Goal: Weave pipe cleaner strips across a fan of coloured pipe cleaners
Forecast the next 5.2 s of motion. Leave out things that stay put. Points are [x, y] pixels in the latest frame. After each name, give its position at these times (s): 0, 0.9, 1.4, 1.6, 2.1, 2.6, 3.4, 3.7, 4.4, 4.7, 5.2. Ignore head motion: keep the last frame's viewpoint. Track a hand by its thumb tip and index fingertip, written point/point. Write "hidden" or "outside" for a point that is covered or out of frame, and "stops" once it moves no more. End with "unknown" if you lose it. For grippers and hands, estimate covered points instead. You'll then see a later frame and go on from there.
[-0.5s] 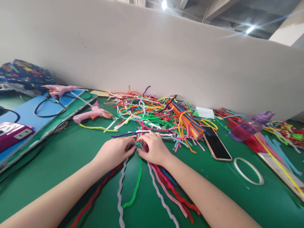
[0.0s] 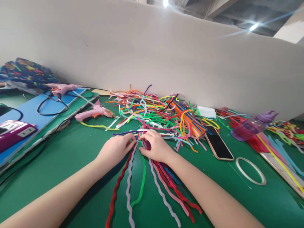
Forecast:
left hand: [135, 141]/[133, 143] [140, 148]/[140, 145] [137, 145]/[137, 144] [137, 144]/[133, 146] [140, 146]/[131, 149] [138, 150]/[133, 149] [133, 149]/[131, 151] [133, 148]/[130, 150] [132, 146]/[131, 147] [137, 147]/[135, 149] [139, 150]/[135, 150]
right hand: [140, 149]/[139, 141] [146, 150]/[141, 144] [145, 151]/[141, 143] [144, 150]/[141, 144] [142, 150]/[138, 143] [143, 148]/[140, 144] [142, 145]/[142, 147] [141, 144]/[142, 147] [144, 144]/[143, 146] [144, 142]/[142, 145] [151, 136]/[145, 138]

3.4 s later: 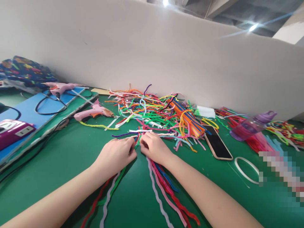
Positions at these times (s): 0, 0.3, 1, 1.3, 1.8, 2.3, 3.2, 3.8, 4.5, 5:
left hand: [133, 149]/[131, 150] [133, 148]/[130, 150] [132, 146]/[131, 146] [137, 147]/[134, 149] [138, 150]/[134, 149] [138, 149]/[141, 143] [139, 148]/[139, 141] [136, 148]/[133, 149] [135, 145]/[131, 150] [137, 148]/[136, 149]
right hand: [142, 144]/[142, 146] [141, 144]/[142, 147] [144, 143]/[142, 146] [143, 142]/[142, 145] [150, 135]/[145, 137] [143, 147]/[143, 141] [145, 143]/[141, 140] [141, 147]/[140, 142] [140, 145]/[139, 144] [140, 144]/[141, 143]

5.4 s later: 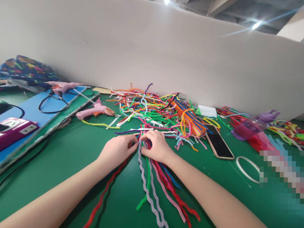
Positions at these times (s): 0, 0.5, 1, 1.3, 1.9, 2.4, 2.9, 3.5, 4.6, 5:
left hand: [138, 144]/[135, 146] [138, 143]/[135, 146] [138, 143]/[134, 145] [138, 143]/[135, 146] [136, 142]/[135, 145] [136, 145]/[132, 144] [134, 148]/[128, 152] [134, 145]/[130, 150] [132, 147]/[130, 149] [130, 146]/[127, 148]
right hand: [142, 148]/[141, 142] [138, 168]/[143, 143] [146, 175]/[142, 145] [150, 166]/[142, 143] [138, 144]/[138, 140] stops

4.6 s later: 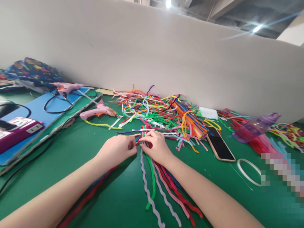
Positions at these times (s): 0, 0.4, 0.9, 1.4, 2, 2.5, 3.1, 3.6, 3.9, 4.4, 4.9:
left hand: [134, 147]/[132, 150] [132, 146]/[129, 149] [136, 146]/[132, 149] [141, 149]/[133, 156] [136, 143]/[135, 145] [135, 146]/[129, 149] [135, 145]/[134, 148] [132, 142]/[131, 144] [129, 138]/[126, 141] [141, 140]/[141, 134] [148, 146]/[147, 134]
right hand: [141, 145]/[139, 141] [141, 145]/[138, 142] [142, 144]/[141, 142] [142, 144]/[140, 142] [138, 148]/[138, 140] [139, 148]/[138, 141] [140, 148]/[139, 140] [141, 147]/[133, 144] [141, 147]/[136, 143] [149, 136]/[141, 132] [155, 134]/[154, 133]

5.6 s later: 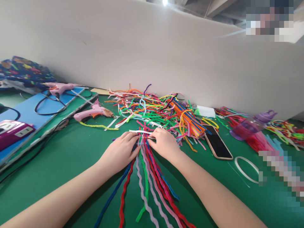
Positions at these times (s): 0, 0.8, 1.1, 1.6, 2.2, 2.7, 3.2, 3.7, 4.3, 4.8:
left hand: [141, 146]/[142, 137] [140, 147]/[150, 138] [141, 147]/[150, 138] [141, 146]/[150, 138] [141, 147]/[149, 138] [140, 146]/[148, 138] [136, 138]/[138, 135] [136, 137]/[137, 138] [134, 143]/[136, 144] [134, 143]/[137, 143]
right hand: [149, 138]/[149, 138] [153, 132]/[152, 134] [152, 131]/[151, 132] [148, 131]/[151, 135] [149, 132]/[151, 135] [150, 131]/[155, 128] [155, 129]/[155, 128] [148, 137]/[148, 139] [150, 145]/[149, 144] [149, 144]/[149, 145]

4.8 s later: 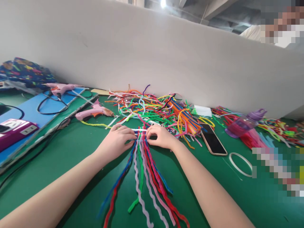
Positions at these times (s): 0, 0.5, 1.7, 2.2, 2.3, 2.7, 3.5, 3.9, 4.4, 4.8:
left hand: [134, 140]/[137, 141] [135, 140]/[136, 141] [136, 136]/[137, 137] [136, 135]/[136, 137] [136, 135]/[136, 137] [141, 137]/[143, 134] [150, 163]/[157, 151] [150, 163]/[157, 151] [150, 163]/[157, 152] [141, 140]/[142, 139]
right hand: [148, 141]/[148, 142] [148, 141]/[148, 141] [149, 138]/[151, 141] [149, 137]/[152, 140] [149, 137]/[152, 140] [148, 131]/[147, 131] [142, 135]/[141, 136] [142, 135]/[142, 138] [143, 134]/[143, 137] [147, 130]/[144, 130]

